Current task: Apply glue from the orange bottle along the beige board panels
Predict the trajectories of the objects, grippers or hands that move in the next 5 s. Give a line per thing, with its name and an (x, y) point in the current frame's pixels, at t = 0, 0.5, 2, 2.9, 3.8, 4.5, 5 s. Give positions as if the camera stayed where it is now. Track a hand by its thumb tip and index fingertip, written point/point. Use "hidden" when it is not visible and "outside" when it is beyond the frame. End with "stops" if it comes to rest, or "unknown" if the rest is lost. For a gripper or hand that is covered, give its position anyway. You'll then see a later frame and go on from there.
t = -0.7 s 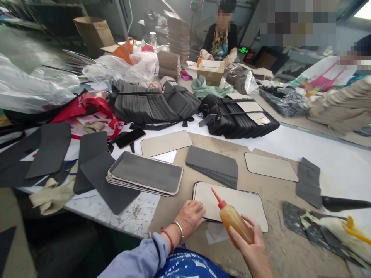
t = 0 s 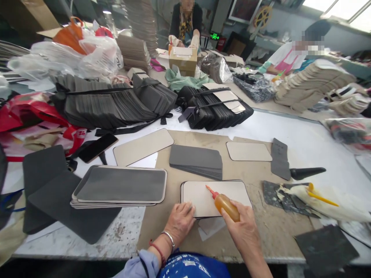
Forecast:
orange glue bottle with red nozzle: (225, 206) (217, 206) (236, 237) (265, 232) hidden (277, 213) (277, 213)
beige board panel with dark edge: (216, 198) (216, 198) (216, 198) (216, 198) (221, 197) (219, 194) (229, 195)
left hand: (194, 217)/(196, 209) (191, 215)/(195, 209) (186, 218)/(190, 214) (191, 217)/(193, 213) (187, 216)/(191, 214) (183, 203)/(188, 204) (203, 211)/(205, 216)
right hand: (225, 210)/(231, 202) (219, 212)/(223, 203) (238, 242)/(242, 233) (272, 238)/(258, 221) unknown

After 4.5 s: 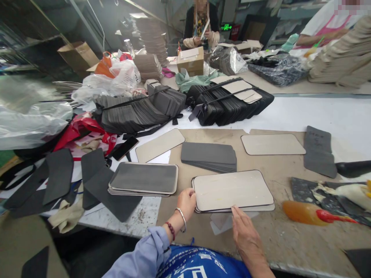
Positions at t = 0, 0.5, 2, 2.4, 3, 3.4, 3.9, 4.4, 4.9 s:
beige board panel with dark edge: (232, 191) (242, 191) (212, 132) (212, 137) stops
beige board panel with dark edge: (255, 208) (255, 208) (255, 208) (255, 208) (234, 192) (236, 190) (320, 162) (238, 193) (237, 194)
left hand: (193, 196)/(197, 197) (210, 204)/(212, 209) unknown
right hand: (232, 221)/(230, 207) (220, 217)/(225, 212) (212, 126)/(215, 129) (187, 148)/(193, 151) (237, 222)/(236, 219) (220, 203)/(216, 200) (323, 189)/(317, 202) (219, 209)/(216, 202) (218, 205)/(213, 202)

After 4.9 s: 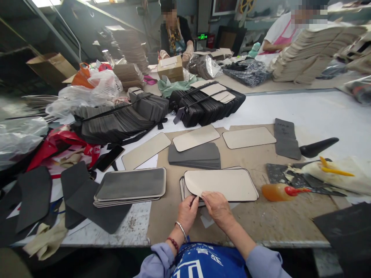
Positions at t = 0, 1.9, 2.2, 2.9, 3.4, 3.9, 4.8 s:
orange glue bottle with red nozzle: (278, 192) (278, 192) (278, 192) (278, 192) (278, 192) (279, 192) (232, 219)
beige board panel with dark edge: (221, 185) (213, 188) (220, 201) (217, 195) (209, 191) (216, 187) (216, 187)
left hand: (198, 198)/(200, 202) (191, 190)/(191, 193) (192, 190)/(194, 192) (200, 206)/(200, 195) (194, 217)/(196, 212) (189, 206)/(185, 192) (229, 224)/(227, 205)
right hand: (205, 198)/(201, 196) (251, 175)/(240, 172) (209, 199)/(207, 191) unknown

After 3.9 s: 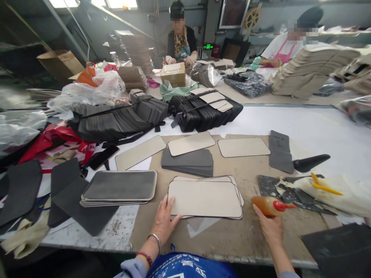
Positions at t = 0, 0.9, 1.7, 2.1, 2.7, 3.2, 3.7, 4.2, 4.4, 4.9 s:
orange glue bottle with red nozzle: (267, 205) (213, 230) (184, 198) (201, 211) (198, 205) (196, 211) (191, 197) (205, 197) (209, 198) (239, 202)
left hand: (176, 213)/(174, 198) (209, 235)/(211, 215) (187, 209)/(194, 197) (189, 211)/(193, 204) (185, 216)/(184, 204) (192, 212)/(197, 201) (181, 215)/(184, 205) (180, 214)/(184, 205) (180, 212)/(184, 205) (178, 211)/(184, 205)
right hand: (254, 203)/(266, 205) (214, 236)/(224, 219) unknown

